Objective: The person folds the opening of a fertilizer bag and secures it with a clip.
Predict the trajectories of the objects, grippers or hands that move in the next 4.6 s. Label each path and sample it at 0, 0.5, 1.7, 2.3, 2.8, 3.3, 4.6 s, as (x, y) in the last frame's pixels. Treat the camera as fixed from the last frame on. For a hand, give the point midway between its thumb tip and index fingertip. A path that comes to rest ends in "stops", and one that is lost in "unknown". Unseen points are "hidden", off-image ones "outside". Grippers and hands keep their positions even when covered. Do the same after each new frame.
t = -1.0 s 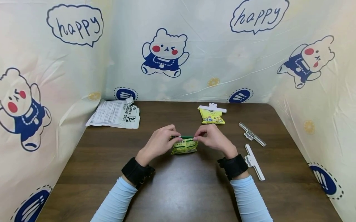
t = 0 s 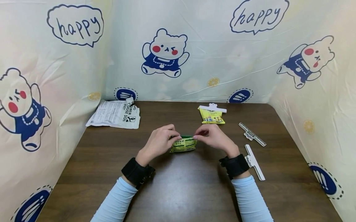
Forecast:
white plastic bag clip: (252, 134) (252, 134) (236, 128) (225, 132) (226, 132) (217, 136) (208, 142)
right hand: (189, 137) (215, 123) (226, 130) (216, 134) (219, 141) (212, 142) (202, 139)

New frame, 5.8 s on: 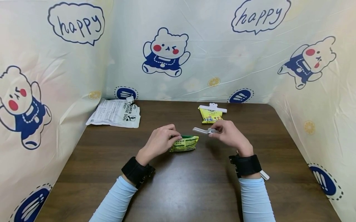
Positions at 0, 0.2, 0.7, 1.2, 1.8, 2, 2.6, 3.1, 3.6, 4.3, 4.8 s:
white plastic bag clip: (209, 132) (208, 133) (207, 136) (202, 138) (202, 137) (203, 137) (200, 137) (199, 137) (198, 137) (196, 137) (195, 137)
left hand: (176, 139) (176, 139) (176, 139) (176, 139) (174, 139) (172, 140) (174, 141) (174, 141) (168, 140) (171, 141) unknown
right hand: (205, 134) (205, 136) (204, 138) (200, 140) (199, 139) (200, 139) (197, 140) (195, 140) (195, 140) (193, 140) (192, 139)

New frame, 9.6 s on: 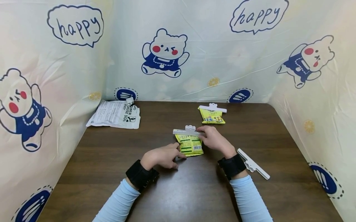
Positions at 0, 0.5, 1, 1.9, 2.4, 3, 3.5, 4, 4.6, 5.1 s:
yellow-green packet: (190, 145) (190, 144) (189, 143) (186, 133) (184, 129) (184, 126) (186, 121) (185, 117) stops
white plastic bag clip: (189, 132) (189, 132) (189, 133) (185, 122) (183, 119) (183, 116) (185, 112) (184, 108) stops
left hand: (177, 164) (176, 164) (175, 166) (174, 167) (174, 166) (174, 167) (175, 167) (175, 166) (175, 166) (159, 140)
right hand: (192, 133) (191, 133) (182, 155) (177, 149) (176, 144) (176, 143) (176, 137) (176, 132) (178, 136) unknown

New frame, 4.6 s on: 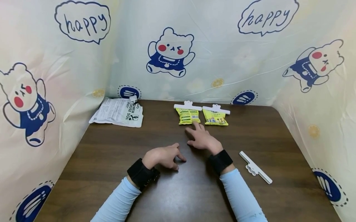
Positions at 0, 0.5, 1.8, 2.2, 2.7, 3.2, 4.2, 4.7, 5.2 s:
black and white Bud Power bag: (118, 113) (118, 113) (124, 117) (137, 125) (139, 126) (138, 126) (161, 143) (172, 148) (172, 138)
left hand: (177, 167) (162, 140) (148, 142) (157, 152) (157, 136) (154, 140) (167, 164) (163, 161) (155, 136)

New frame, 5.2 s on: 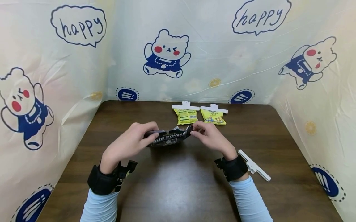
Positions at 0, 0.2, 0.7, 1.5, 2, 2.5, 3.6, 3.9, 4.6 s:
black and white Bud Power bag: (169, 138) (170, 135) (172, 132) (173, 137) (174, 137) (174, 139) stops
left hand: (152, 136) (151, 126) (154, 118) (176, 136) (175, 133) (174, 133) (170, 135) stops

